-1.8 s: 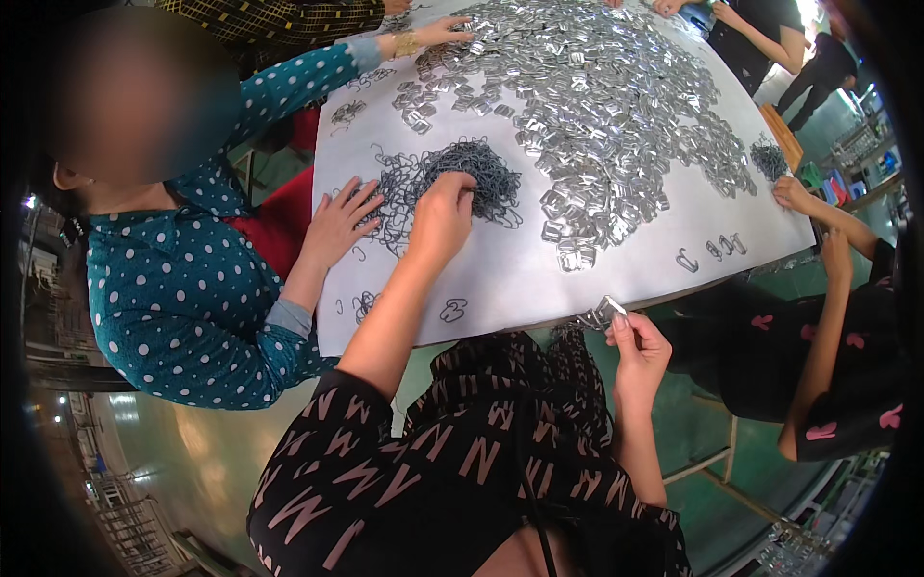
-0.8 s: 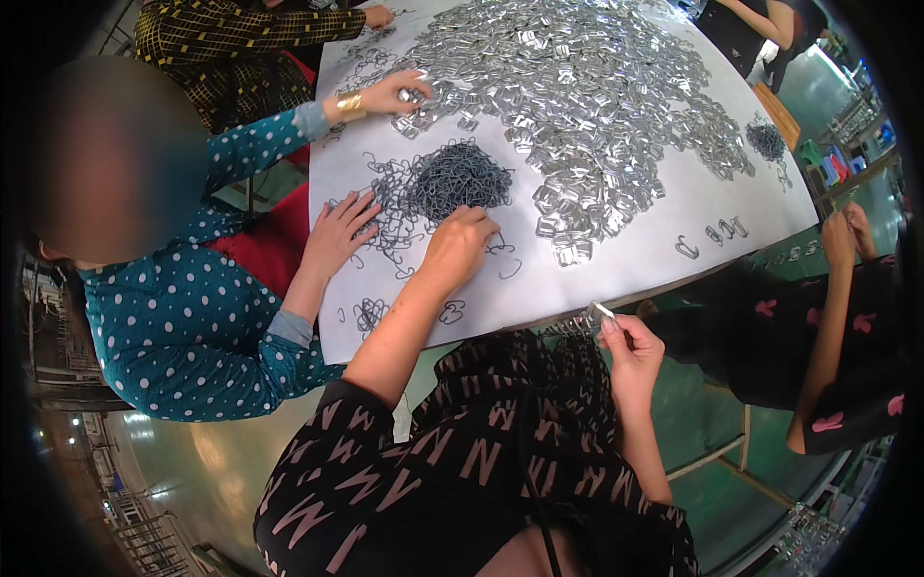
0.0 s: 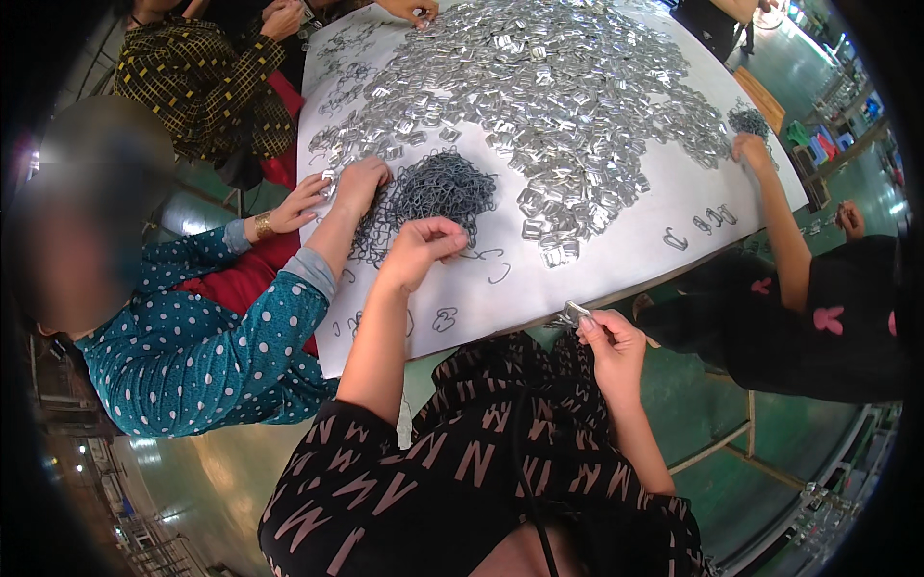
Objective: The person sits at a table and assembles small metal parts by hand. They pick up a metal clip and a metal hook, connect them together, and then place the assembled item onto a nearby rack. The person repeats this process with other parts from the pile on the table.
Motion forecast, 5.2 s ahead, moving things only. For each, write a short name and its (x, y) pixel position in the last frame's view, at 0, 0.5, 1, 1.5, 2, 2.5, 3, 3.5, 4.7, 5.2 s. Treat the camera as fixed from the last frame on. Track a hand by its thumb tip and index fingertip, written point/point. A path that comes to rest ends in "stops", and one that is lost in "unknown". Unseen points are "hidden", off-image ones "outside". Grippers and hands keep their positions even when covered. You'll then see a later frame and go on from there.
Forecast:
chain of metal clips and hooks: (566, 319) (566, 327) (557, 345) (562, 330) (567, 329) (578, 316) (572, 312) (577, 320) (582, 319) (586, 319)
silver metal clip: hidden hidden hidden (571, 278) (576, 298) (577, 300) (588, 299) (605, 303) stops
dark wire hook: (468, 242) (568, 311) hidden hidden hidden hidden hidden hidden hidden hidden
left hand: (461, 242)/(461, 239) (562, 316)/(562, 308) (550, 339)/(552, 333) (556, 312)/(553, 309) (566, 318)/(561, 311) (569, 322)/(563, 315) (506, 280)/(503, 277) (457, 280)/(455, 279) (432, 301)/(433, 296) (395, 278)/(394, 278)
right hand: (583, 319)/(580, 317) (574, 324)/(572, 319) (536, 274)/(552, 252) (568, 276)/(573, 269) (580, 307)/(581, 301) (582, 312)/(588, 310) (591, 317)/(598, 313) (608, 318)/(612, 314) (615, 318)/(618, 312) (616, 318)/(617, 315)

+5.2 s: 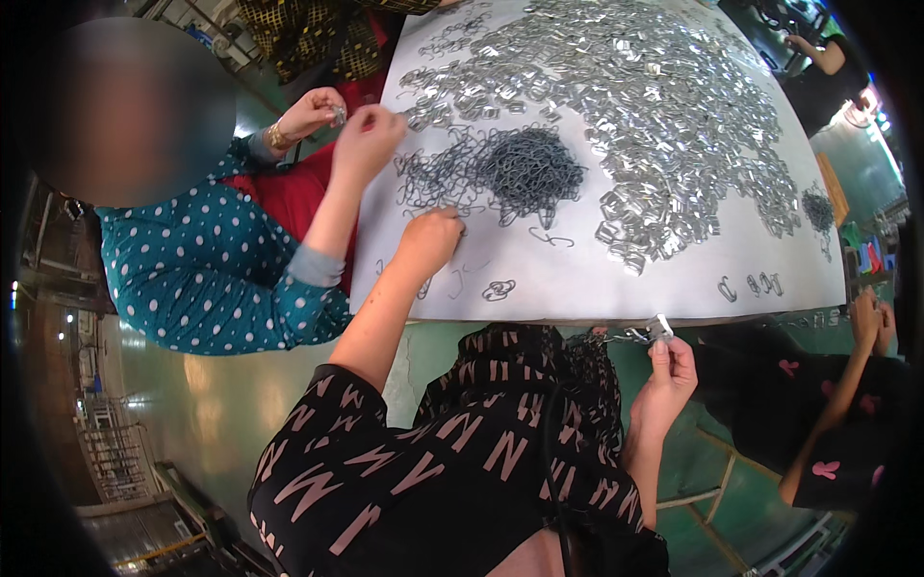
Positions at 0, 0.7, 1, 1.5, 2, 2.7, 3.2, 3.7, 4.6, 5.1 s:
chain of metal clips and hooks: (632, 335) (630, 331) (631, 332) (612, 324) (625, 338) (617, 341) (611, 339) (624, 333) (649, 327) (654, 341)
silver metal clip: (660, 327) (654, 323) (652, 326) (629, 318) (629, 328) hidden hidden hidden hidden hidden
silver metal clip: hidden hidden hidden hidden hidden (639, 267) (629, 272) (638, 314) (666, 323) (668, 334)
dark wire hook: hidden hidden (565, 230) (622, 292) (631, 317) hidden hidden hidden hidden hidden
dark wire hook: hidden hidden hidden hidden hidden hidden hidden (546, 237) (637, 298) (681, 325)
left hand: (456, 234)/(454, 234) (554, 245)/(552, 244) (554, 232)/(551, 234) (609, 303)/(609, 297) (620, 324)/(621, 315) (612, 338)/(613, 330) (613, 337)/(611, 325) (614, 336)/(616, 325) (623, 297)/(629, 293) (669, 326)/(672, 318)
right hand: (660, 343)/(662, 340) (654, 337)/(657, 338) (650, 338)/(654, 338) (629, 333)/(634, 330) (633, 331)/(630, 334) (629, 271)/(648, 258) (631, 282)/(639, 267) (638, 328)/(647, 309) (668, 337)/(690, 318) (665, 347)/(690, 325)

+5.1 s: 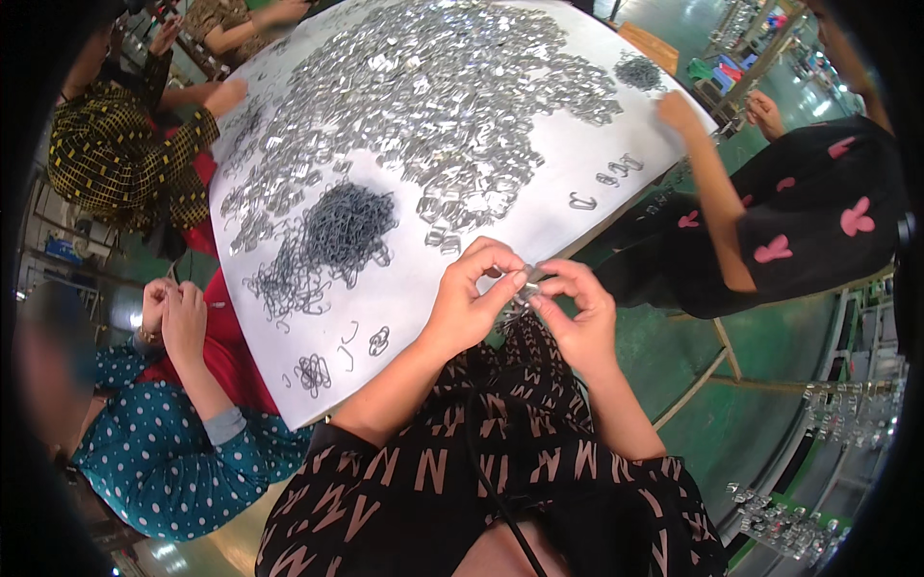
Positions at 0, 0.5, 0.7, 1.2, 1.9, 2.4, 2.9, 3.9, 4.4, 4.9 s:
chain of metal clips and hooks: (520, 300) (542, 298) (600, 292) (736, 327) (803, 456) (817, 495) (820, 509) (796, 510) stops
silver metal clip: (530, 286) (567, 279) (648, 270) (822, 323) hidden hidden hidden hidden hidden hidden
left hand: (523, 280)/(522, 271) (547, 273)/(546, 254) (529, 260)/(529, 245) (497, 263)/(498, 260) (491, 255)/(490, 255) (487, 251)/(486, 250) stops
right hand: (536, 297)/(544, 265) (578, 284)/(584, 277) (657, 281)/(666, 273) (823, 336)/(836, 335) unknown

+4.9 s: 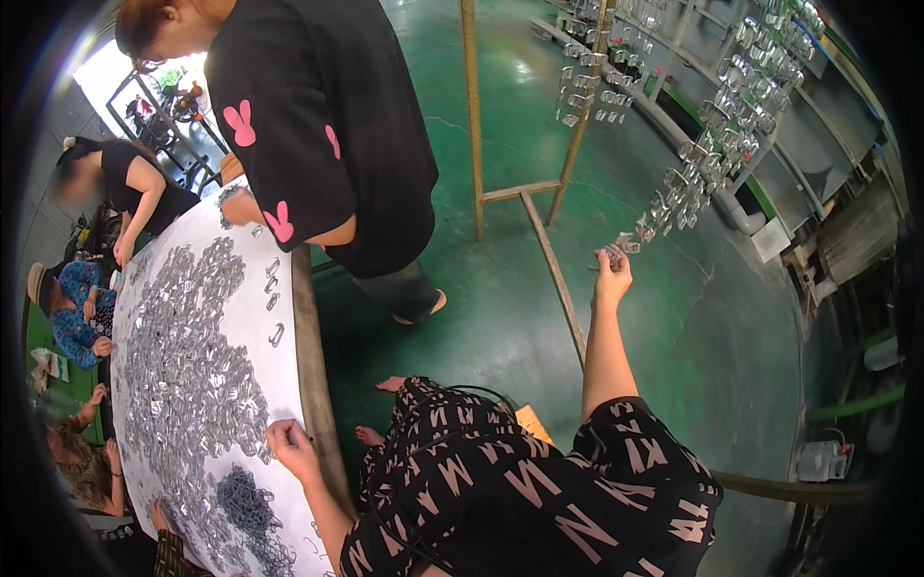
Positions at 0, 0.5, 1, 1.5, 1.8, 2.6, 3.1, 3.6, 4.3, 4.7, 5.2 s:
short chain of metal clips and hooks: (609, 255) (600, 254) (609, 264) (596, 261) (520, 277) (335, 414) (315, 440) hidden hidden (288, 448) (297, 452)
silver metal clip: hidden hidden hidden hidden hidden hidden hidden hidden (267, 411) (283, 432) (299, 427)
left hand: (292, 427)/(293, 426) (293, 427)/(293, 427) (294, 427)/(293, 427) (300, 428)/(297, 425) (305, 426)/(300, 423) (340, 419)/(333, 415) (330, 434)/(324, 435) (332, 444)/(327, 449) (332, 441)/(324, 445) (309, 444)/(303, 449) (285, 459)/(269, 465)
right hand: (600, 252)/(608, 246) (599, 242)/(605, 244) (612, 248)/(615, 259) (598, 249)/(599, 245) (524, 264)/(523, 260) (354, 411)/(351, 406) (339, 397)/(327, 387) (285, 413)/(272, 401) (264, 412)/(266, 411) (281, 428)/(280, 427) (301, 421)/(298, 418)

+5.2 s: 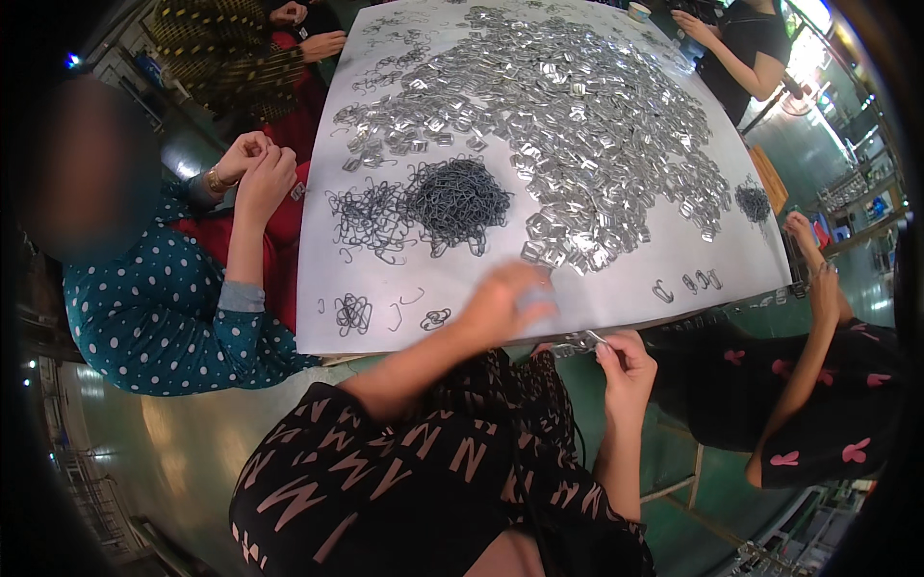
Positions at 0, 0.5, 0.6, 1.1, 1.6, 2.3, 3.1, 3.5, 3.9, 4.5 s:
short chain of metal clips and hooks: (570, 346) (593, 358) (592, 356) (589, 364) (579, 362) (577, 360) (569, 349) (578, 357) (571, 362) (560, 374)
tangled clump of dark hooks: (455, 199) (472, 184) (467, 187) (446, 176) (429, 170) (436, 174) stops
silver metal clip: (591, 340) (607, 352) (606, 353) (604, 360) (589, 357) (583, 358) (578, 349) (579, 351) (574, 358) hidden
dark wire hook: hidden hidden hidden hidden (488, 235) (494, 247) (521, 272) (584, 342) (583, 351) hidden
left hand: (545, 303)/(540, 279) (486, 192)/(461, 158) (480, 186)/(453, 157) (445, 154)/(426, 140) (439, 151)/(422, 125) (485, 247)/(486, 240) (518, 264)/(516, 261) (571, 350)/(570, 342) (573, 352)/(573, 345) (556, 367)/(556, 361)
right hand: (598, 347)/(601, 342) (613, 359)/(615, 356) (611, 361)/(612, 359) (605, 366)/(607, 365) (594, 366)/(597, 363) (589, 365)/(592, 363) (586, 360)/(585, 352) (584, 356)/(584, 351) (578, 359)/(579, 356) (574, 269)/(587, 260)

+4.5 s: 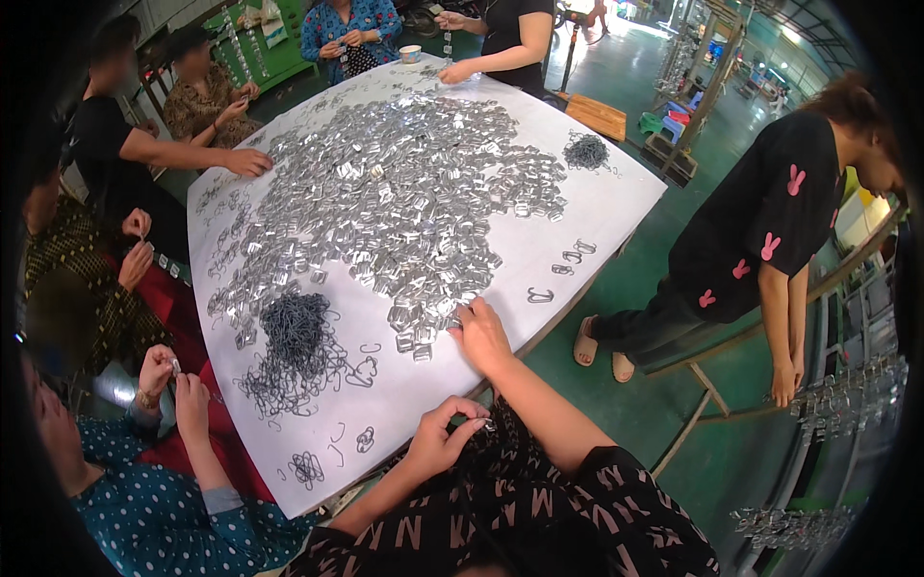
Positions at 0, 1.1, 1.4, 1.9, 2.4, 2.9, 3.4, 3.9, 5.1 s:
short chain of metal clips and hooks: (485, 426) (490, 398) (489, 409) (488, 411) (482, 407) (486, 408) (482, 415) (477, 419) (488, 408)
silver metal clip: (458, 316) (493, 383) (499, 396) (496, 402) (488, 402) (487, 402) hidden hidden hidden
silver metal clip: hidden hidden hidden hidden hidden hidden hidden (450, 332) (487, 391)
dark wire hook: hidden hidden hidden (374, 360) (399, 362) (474, 399) hidden hidden hidden
left hand: (478, 423)/(474, 418) (492, 409)/(483, 405) (442, 391)/(440, 385) (364, 365)/(365, 364) (392, 372)/(392, 365) (474, 409)/(469, 403) (480, 414)/(476, 409) (471, 418)/(470, 412) (484, 411)/(481, 405)
right hand: (454, 330)/(460, 315) (506, 385)/(503, 383) (512, 392)/(512, 391) (508, 400)/(507, 398) (500, 401)/(500, 399) (495, 402)/(495, 399) (478, 355)/(481, 345) (449, 341)/(451, 326) (492, 395)/(496, 384)

